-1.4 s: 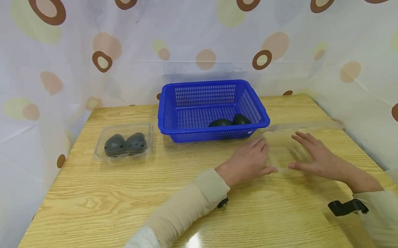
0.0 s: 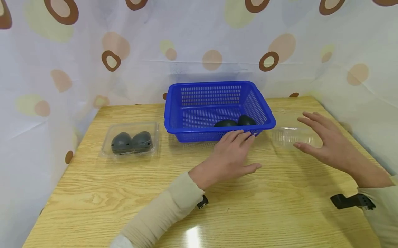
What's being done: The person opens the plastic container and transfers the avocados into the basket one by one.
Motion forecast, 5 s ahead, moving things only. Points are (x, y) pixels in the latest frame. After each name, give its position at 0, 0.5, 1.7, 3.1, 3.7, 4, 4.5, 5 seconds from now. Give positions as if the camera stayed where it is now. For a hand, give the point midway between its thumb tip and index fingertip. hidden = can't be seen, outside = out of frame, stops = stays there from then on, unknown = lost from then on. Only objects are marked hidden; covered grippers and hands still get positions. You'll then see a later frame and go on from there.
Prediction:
clear plastic clamshell container: (132, 141) (132, 141) (132, 141) (132, 140) (134, 143) (136, 146) (140, 150) (146, 156)
dark green avocado: (142, 141) (142, 141) (142, 141) (142, 141) (144, 144) (147, 147) (150, 152) (156, 157)
dark green avocado: (122, 143) (122, 143) (122, 143) (122, 143) (127, 147) (130, 149) (132, 152) (136, 156)
left hand: (259, 149) (238, 137) (178, 134) (145, 143) (149, 147) (151, 151) (155, 156) (159, 161)
right hand: (298, 131) (279, 132) (217, 139) (156, 152) (160, 156) (163, 158) (167, 161) (174, 167)

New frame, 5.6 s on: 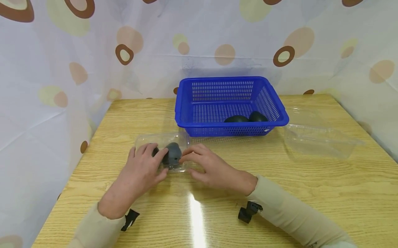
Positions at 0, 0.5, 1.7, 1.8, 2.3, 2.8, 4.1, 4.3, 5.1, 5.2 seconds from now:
clear plastic clamshell container: (162, 153) (160, 151) (150, 152) (151, 152) (151, 152) (151, 152) (153, 152) stops
dark green avocado: (172, 154) (171, 152) (160, 148) (160, 148) (160, 148) (160, 149) (162, 152) stops
dark green avocado: (155, 154) (149, 152) (137, 159) (137, 159) (138, 158) (138, 159) hidden hidden (144, 159) (144, 159)
left hand: (173, 158) (174, 163) (172, 150) (172, 150) (170, 149) (171, 149) (169, 149) (165, 152) (140, 126) (139, 124)
right hand: (189, 164) (190, 154) (181, 147) (182, 147) (184, 146) stops

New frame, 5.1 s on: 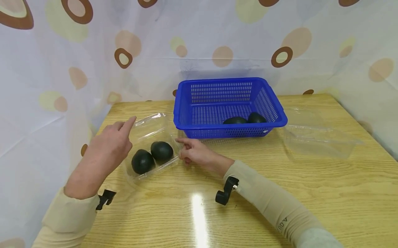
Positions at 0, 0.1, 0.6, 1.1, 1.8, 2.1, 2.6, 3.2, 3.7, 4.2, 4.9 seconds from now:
dark green avocado: (162, 152) (162, 152) (162, 152) (162, 152) (161, 152) (161, 152) (160, 151) (159, 150) (160, 149) (160, 144) (161, 138)
left hand: (138, 128) (136, 126) (137, 133) (142, 144) (146, 156) stops
right hand: (183, 146) (183, 146) (183, 146) (184, 145) (164, 147) (162, 148) (159, 151) (159, 151) (159, 149) (160, 145) (161, 138)

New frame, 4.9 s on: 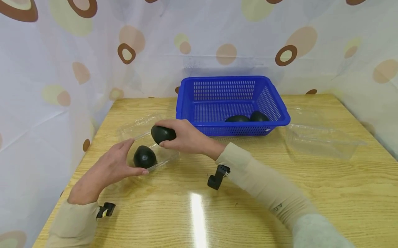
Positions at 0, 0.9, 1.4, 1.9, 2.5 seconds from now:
dark green avocado: (164, 134) (193, 110) (209, 110) (214, 114) (215, 116)
right hand: (163, 135) (192, 108) (207, 108) (210, 114) (213, 119)

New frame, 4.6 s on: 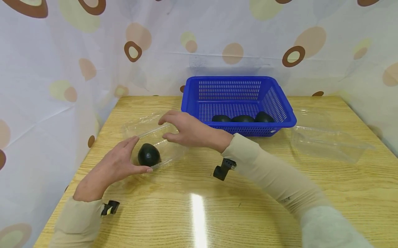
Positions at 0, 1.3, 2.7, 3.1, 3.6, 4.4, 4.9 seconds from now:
dark green avocado: (149, 155) (149, 156) (155, 147) (160, 138) (172, 123) (202, 108) (204, 111)
right hand: (167, 131) (152, 151) (157, 148) (163, 139) (174, 123) (203, 108) (204, 112)

